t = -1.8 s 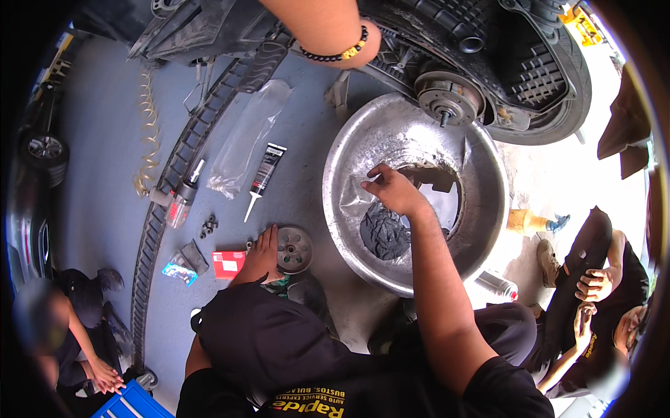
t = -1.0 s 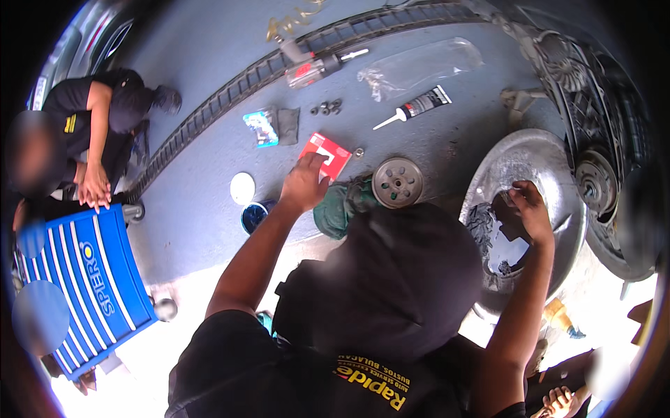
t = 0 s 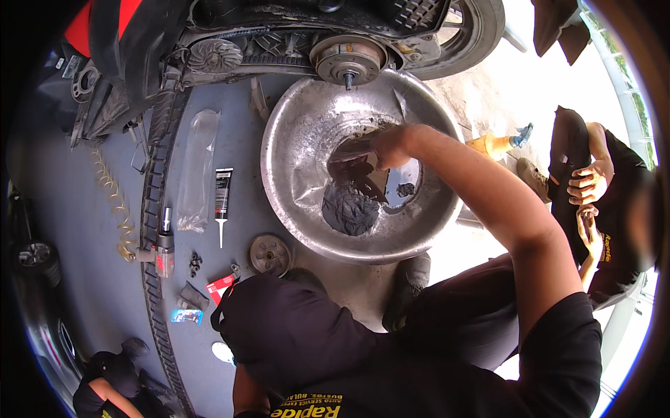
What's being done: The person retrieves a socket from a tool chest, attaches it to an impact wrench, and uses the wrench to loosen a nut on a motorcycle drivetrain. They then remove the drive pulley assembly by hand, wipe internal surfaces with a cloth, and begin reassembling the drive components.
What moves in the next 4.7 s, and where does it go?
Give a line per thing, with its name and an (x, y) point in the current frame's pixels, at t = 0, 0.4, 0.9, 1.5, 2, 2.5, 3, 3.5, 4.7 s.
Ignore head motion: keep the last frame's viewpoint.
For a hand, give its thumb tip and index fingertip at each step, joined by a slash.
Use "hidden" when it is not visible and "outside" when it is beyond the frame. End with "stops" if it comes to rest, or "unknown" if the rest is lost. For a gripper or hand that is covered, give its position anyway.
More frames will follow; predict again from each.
green cleaning rag: (260, 261) (244, 171) (347, 105) (313, 141) (316, 94) (317, 92) (274, 180) (251, 310) (277, 302)
round metal clutch bell: (270, 255) (270, 255) (270, 255) (270, 255) (270, 255) (270, 255) (270, 255) (270, 255) (230, 252)
left hand: (248, 299)/(242, 294) (210, 196)/(209, 169) (340, 241)/(322, 206) (347, 230)/(331, 198) (328, 229)/(309, 201) (340, 233)/(324, 204) (220, 200)/(205, 180) (212, 301)/(228, 287) (211, 260)/(203, 253)
right hand: (377, 173)/(379, 158) (282, 136)/(265, 152) (352, 87)/(329, 90) (335, 122)/(321, 129) (332, 79)/(333, 92) (339, 76)/(328, 85) (277, 141)/(260, 156) (244, 247)/(231, 230) (262, 187)/(267, 171)

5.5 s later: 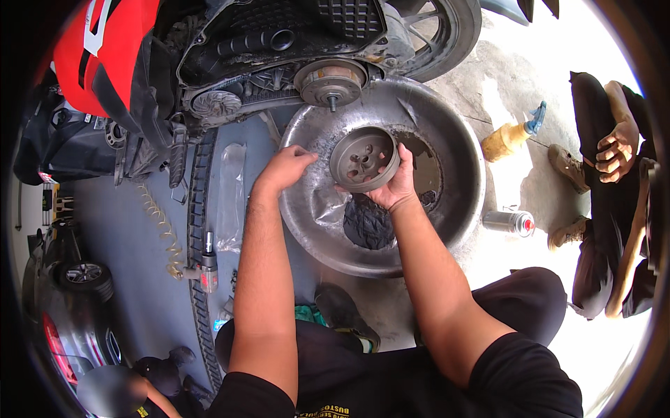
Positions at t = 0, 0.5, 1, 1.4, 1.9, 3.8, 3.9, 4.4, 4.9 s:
round metal clutch bell: (364, 160) (326, 103) (325, 94) (322, 90) (328, 88) stops
small metal spacer washer: (269, 283) (269, 283) (269, 283) (269, 283) (269, 283) (269, 283) (269, 283) (267, 274) (265, 264)
steel hex nut: (269, 282) (269, 282) (269, 282) (269, 282) (269, 282) (269, 282) (269, 282) (266, 273) (263, 262)
left hand: (313, 156)/(307, 158) (299, 171)/(289, 166) (323, 108)/(311, 115) (333, 92)/(304, 104) (338, 91)/(301, 100) (255, 318)/(255, 320) (270, 307)/(266, 304) (278, 287)/(275, 285) (263, 259)/(263, 256)
right hand: (396, 141)/(356, 139) (350, 86)/(337, 100) (363, 77)/(331, 86) (379, 84)/(378, 97) (381, 100)/(377, 108) (363, 61)/(352, 72) (370, 72)/(362, 86) (326, 166)/(328, 161) (281, 223)/(285, 215)

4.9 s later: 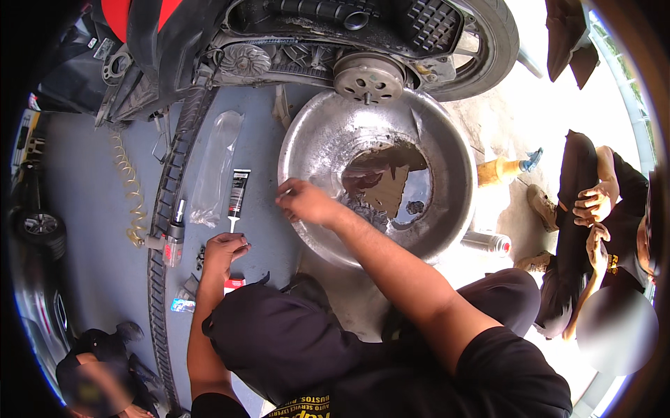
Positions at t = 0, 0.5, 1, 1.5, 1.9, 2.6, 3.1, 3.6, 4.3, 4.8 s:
small metal spacer washer: (244, 245) (249, 196) (357, 118) (359, 107) (358, 99) (358, 97) (357, 95) hidden hidden hidden
steel hex nut: (242, 242) (240, 195) (319, 204) (345, 202) (337, 197) (331, 193) (324, 184) (356, 99) (361, 95) (358, 93)
left hand: (242, 239)/(241, 236) (248, 199)/(245, 180) (316, 213)/(319, 195) (341, 213)/(345, 197) (339, 211)/(342, 194) (331, 208)/(334, 192) (322, 193)/(322, 182) (355, 100)/(348, 100) (362, 94)/(357, 98) (358, 94)/(355, 98)
right hand: (276, 203)/(278, 196) (258, 185)/(254, 186) (364, 120)/(362, 115) (368, 111)/(369, 109) (366, 100)/(360, 101) (369, 94)/(364, 95) (366, 95)/(360, 96) (404, 117)/(392, 116) (395, 120)/(385, 118) (396, 120)/(388, 118)

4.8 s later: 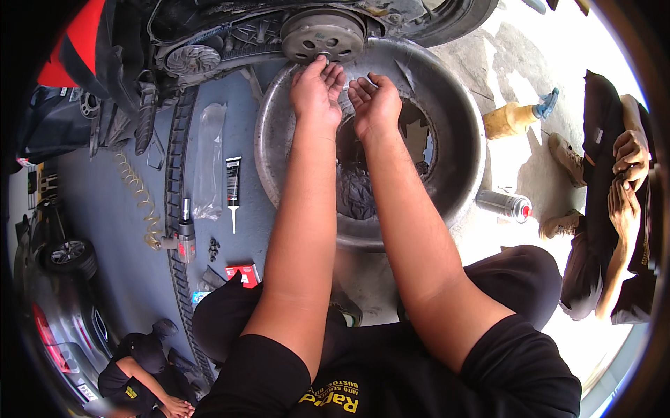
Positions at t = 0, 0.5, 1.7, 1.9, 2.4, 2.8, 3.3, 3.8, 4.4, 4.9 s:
steel hex nut: (323, 56) (325, 56) (310, 55) (326, 64) (320, 56) (327, 60) (327, 61) (325, 61) (333, 57) (329, 56)
left hand: (322, 57)/(323, 62) (328, 56)/(322, 62) (292, 54)/(307, 60) (281, 64)/(298, 69) (317, 59)/(320, 60) (301, 60)/(306, 62) (295, 37)/(306, 49) (310, 30)/(316, 52) stops
right hand: (376, 76)/(369, 75) (374, 75)/(370, 74) (324, 52)/(326, 65) (321, 60)/(315, 74) (341, 55)/(334, 65) (336, 57)/(317, 66) (333, 56)/(317, 65) (340, 58)/(321, 66) stops

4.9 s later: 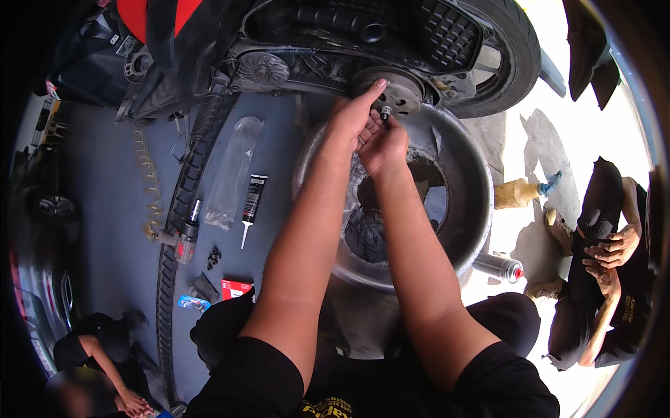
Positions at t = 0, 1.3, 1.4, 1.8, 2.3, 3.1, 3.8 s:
left hand: (382, 83)/(371, 100) (362, 117)/(358, 128) (351, 147)/(348, 162) outside outside outside outside
right hand: (388, 115)/(371, 113) (374, 159)/(369, 161) (381, 187)/(380, 191) (503, 360)/(502, 353) (459, 377)/(466, 374) outside outside

